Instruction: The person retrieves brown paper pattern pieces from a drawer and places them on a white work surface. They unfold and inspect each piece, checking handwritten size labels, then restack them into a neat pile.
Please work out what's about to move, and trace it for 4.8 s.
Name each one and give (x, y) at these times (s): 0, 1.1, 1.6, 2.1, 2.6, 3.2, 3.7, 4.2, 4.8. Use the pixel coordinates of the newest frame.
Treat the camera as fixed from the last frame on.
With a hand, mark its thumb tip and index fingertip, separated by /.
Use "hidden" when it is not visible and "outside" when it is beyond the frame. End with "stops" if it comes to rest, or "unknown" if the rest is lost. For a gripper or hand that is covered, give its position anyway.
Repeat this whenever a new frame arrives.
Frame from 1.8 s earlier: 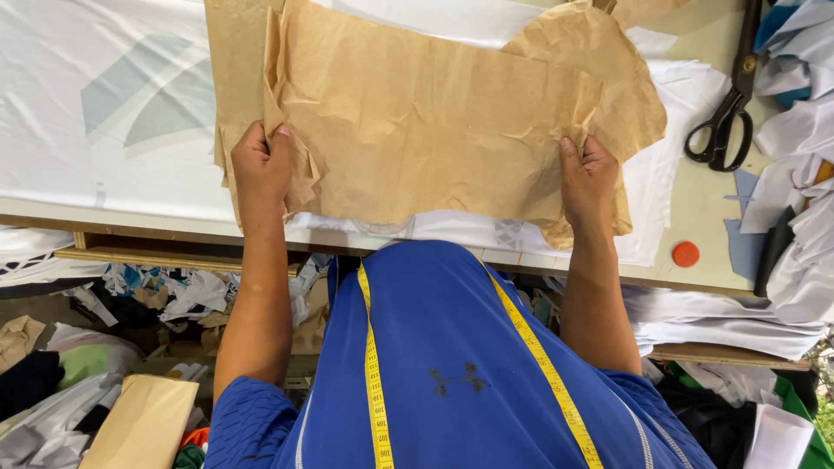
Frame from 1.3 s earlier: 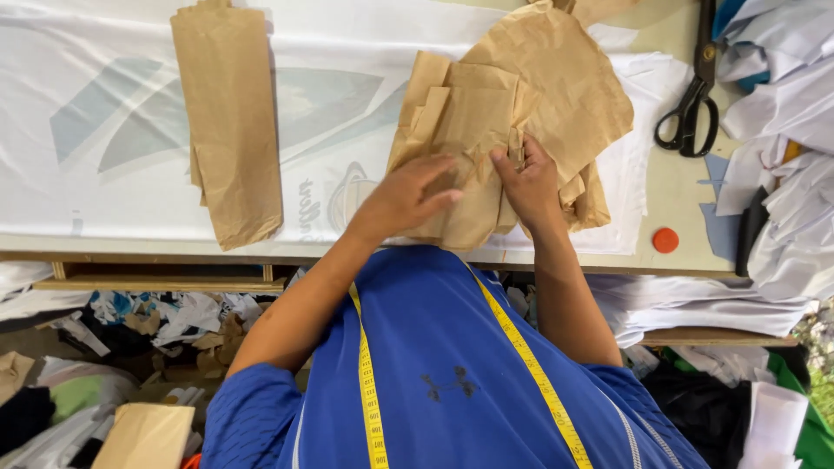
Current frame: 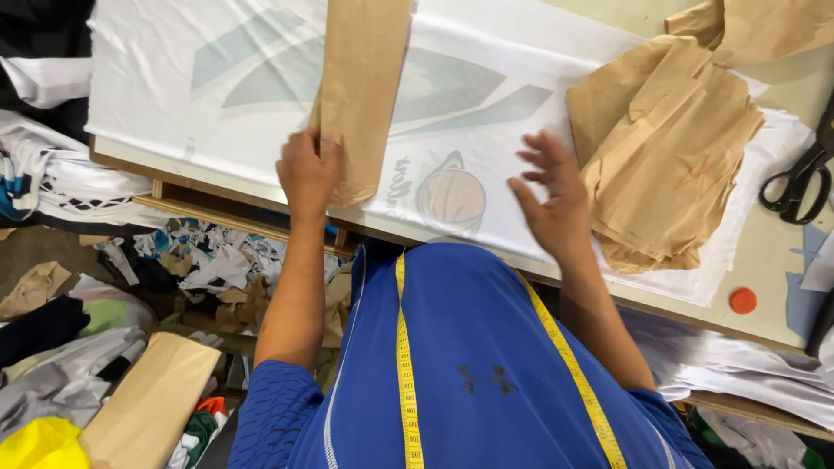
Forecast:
large brown paper pattern marked 3XL: (358, 91) (367, 106) (335, 103) (314, 94) (314, 102) (244, 78) stops
brown paper bodice pattern marked M: hidden (360, 107) (321, 104) (323, 101) (286, 99) (303, 92) (346, 103) (328, 131) (346, 86)
brown paper sleeve pattern marked M: hidden (305, 79) (261, 75) (202, 68) (131, 76) stops
left hand: (336, 140)/(322, 138) (252, 126)/(263, 134) (329, 129)/(320, 108) (269, 114)/(242, 78) (223, 110)/(208, 85) (303, 121)/(297, 120) (373, 172)/(372, 166) (374, 177)/(362, 170) (250, 129)/(249, 117)
right hand: (512, 181)/(547, 132) (502, 161)/(527, 127) (445, 144)/(446, 121) (408, 163)/(422, 119) (414, 163)/(429, 116) (478, 138)/(480, 135) (582, 150)/(582, 143) (609, 155)/(626, 137) (520, 154)/(524, 129)

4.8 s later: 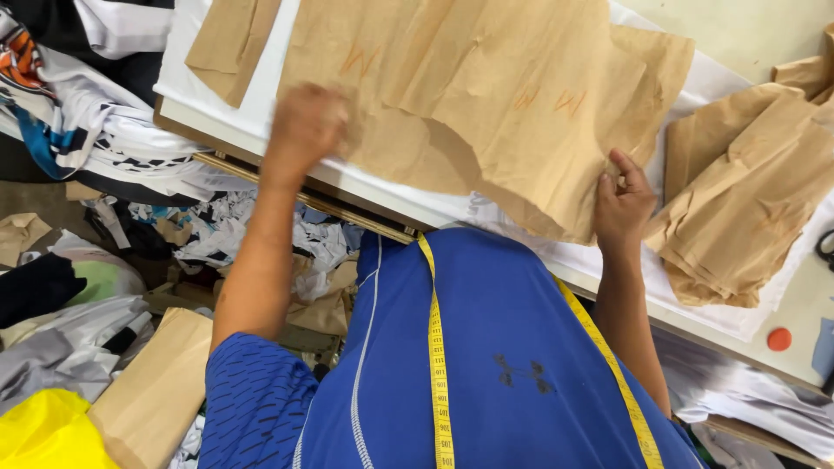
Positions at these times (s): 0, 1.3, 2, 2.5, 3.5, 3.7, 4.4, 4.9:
brown paper bodice pattern marked M: (521, 98) (748, 87) (748, 87) (748, 87) (748, 87) (748, 87) (604, 134) (555, 120)
brown paper sleeve pattern marked M: (232, 46) (501, 107) (554, 147) (521, 151) (542, 141) (565, 119) (595, 105) (583, 108)
left hand: (335, 113)/(335, 100) (456, 111)/(462, 112) (468, 127)/(457, 134) (450, 144)/(454, 136) (396, 111)/(401, 99) (414, 82)/(417, 74) (421, 59)/(411, 52) (400, 73)/(404, 67)
right hand: (607, 174)/(616, 150) (589, 194)/(609, 163) (564, 171)/(574, 160) (588, 169)/(616, 145) (607, 181)/(628, 165) (631, 176)/(641, 161) (637, 176)/(687, 165) (632, 173)/(690, 162)

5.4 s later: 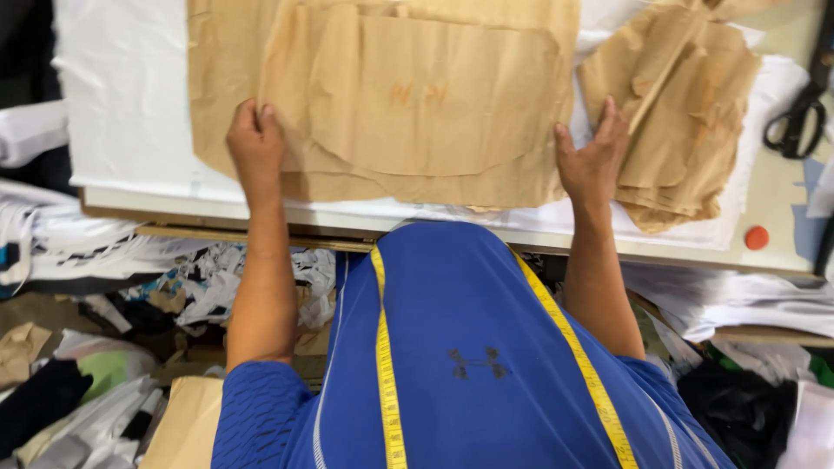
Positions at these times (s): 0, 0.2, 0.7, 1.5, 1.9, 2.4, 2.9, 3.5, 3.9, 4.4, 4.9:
large brown paper pattern marked 3XL: (235, 78) (235, 78) (235, 78) (380, 102) (341, 100) (367, 103) (239, 83) stops
brown paper bodice pattern marked M: (417, 104) (405, 101) (387, 99) (457, 101) (457, 101) (457, 101) (457, 101) (457, 101) hidden hidden hidden
creased brown paper bodice pattern: (684, 124) (684, 124) (684, 124) (684, 124) (684, 124) (687, 127) (488, 134) (433, 113) (412, 116) (402, 120) (394, 97)
small rounded brown paper pattern: hidden hidden hidden hidden hidden hidden hidden hidden hidden (471, 118) (440, 123)
left hand: (264, 109)/(262, 102) (244, 109)/(245, 103) (210, 115)/(193, 102) (391, 133)/(377, 95) (398, 129)/(404, 113) (488, 148)/(480, 101) (431, 138)/(435, 122) (389, 131)/(397, 129) (341, 113)/(351, 107) (291, 106)/(291, 85) (412, 157)/(397, 131)
right hand: (558, 129)/(610, 97) (559, 132)/(608, 101) (547, 137)/(581, 112) (543, 122)/(553, 110) (480, 159)/(486, 123) (633, 137)/(626, 142) (465, 219)/(472, 180) (463, 175)/(492, 126) (479, 132)/(483, 120) (504, 131)/(514, 106) (439, 125)/(433, 111)

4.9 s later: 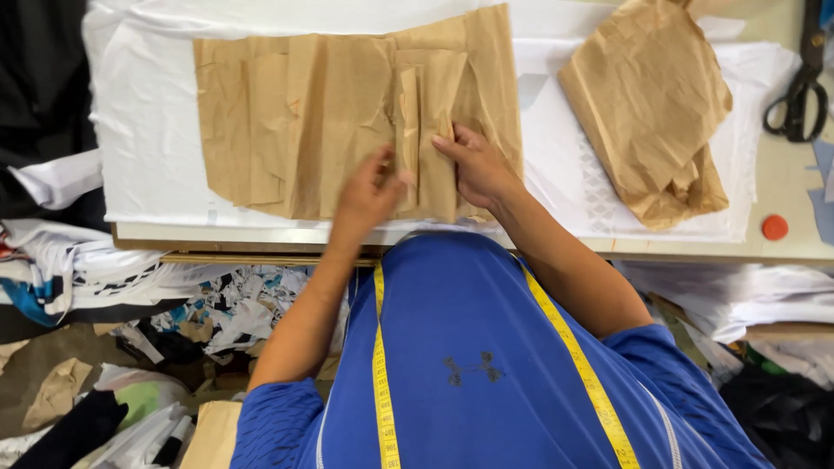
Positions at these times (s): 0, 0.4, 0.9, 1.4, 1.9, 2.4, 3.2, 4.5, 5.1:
small rounded brown paper pattern: (430, 134) (399, 131) (383, 123) (373, 131) (381, 124) hidden hidden hidden hidden
crumpled folded brown paper pattern: (648, 111) (648, 111) (648, 111) (650, 102) (551, 90) (410, 121) (377, 91) stops
brown paper patterns marked XS: hidden hidden hidden hidden hidden hidden hidden (428, 152) (414, 169)
left hand: (405, 168)/(391, 146) (343, 149)/(345, 147) (318, 144)/(319, 146) (305, 135)/(308, 144) (321, 141)/(316, 146) (347, 163)/(332, 133) (420, 173)/(419, 146) (406, 189)/(411, 176) (314, 227)/(307, 236)
right hand: (429, 135)/(424, 124) (450, 138)/(458, 119) (465, 135)/(475, 115) (582, 133)/(611, 115) (502, 149)/(500, 139) (481, 124)/(491, 103) unknown

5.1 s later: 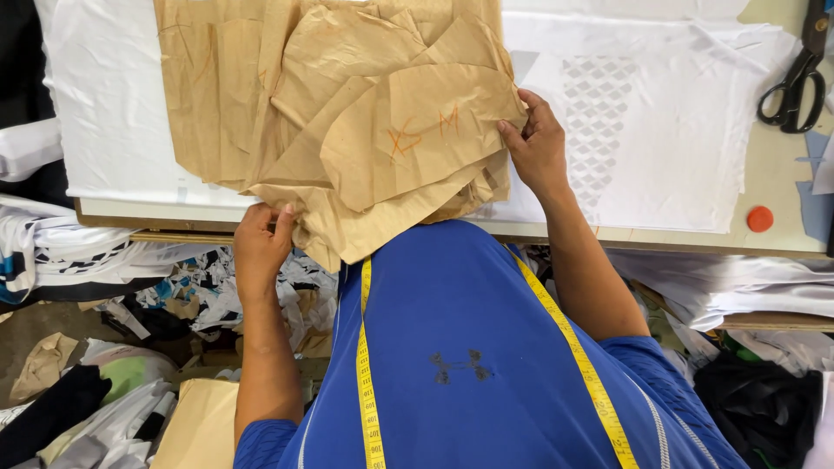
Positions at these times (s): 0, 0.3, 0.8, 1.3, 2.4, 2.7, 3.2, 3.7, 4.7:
large brown paper pattern marked 3XL: (215, 91) (215, 91) (215, 91) (215, 91) (215, 91) (215, 91) (215, 91) (215, 91) (322, 106)
crumpled folded brown paper pattern: (352, 59) (352, 59) (352, 59) (352, 59) (352, 59) (352, 59) (352, 59) (352, 59) (373, 110)
brown paper patterns marked XS: (397, 150) (402, 147) (405, 147) (401, 144) (390, 150) (395, 148) (383, 147) (445, 124) (643, 139)
left hand: (291, 207)/(285, 216) (305, 177)/(301, 170) (283, 180)/(285, 177) (289, 180)/(279, 161) (308, 196)/(301, 174) (249, 205)/(255, 205) (244, 209)/(247, 213) (285, 125)/(281, 123) (277, 120)/(257, 95)
right hand: (507, 125)/(524, 93) (507, 125)/(525, 91) (516, 127)/(535, 93) (516, 125)/(531, 91) (506, 119)/(525, 90) (514, 100)/(537, 79) (522, 105)/(523, 102) (587, 120)/(599, 110) (793, 270)/outside

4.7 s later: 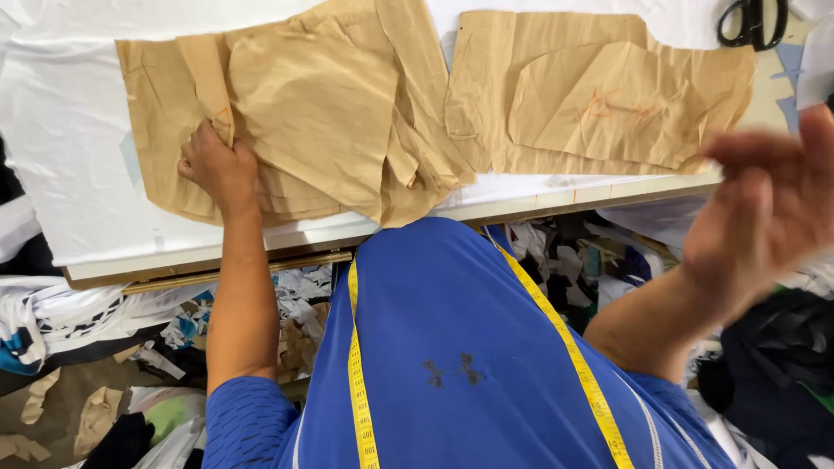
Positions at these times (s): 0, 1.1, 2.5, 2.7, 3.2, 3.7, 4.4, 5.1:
large brown paper pattern marked 3XL: (280, 124) (311, 126) (296, 110) (278, 108) (332, 153) (316, 147) (308, 144) (353, 79)
crumpled folded brown paper pattern: (323, 117) (294, 152) hidden hidden hidden hidden hidden hidden
left hand: (236, 147)/(211, 128) (301, 127)/(288, 112) (317, 155)/(264, 117) (240, 149)/(231, 99) (362, 204)/(369, 176) (365, 208)/(359, 178) (341, 177)/(321, 141) (346, 129)/(318, 98)

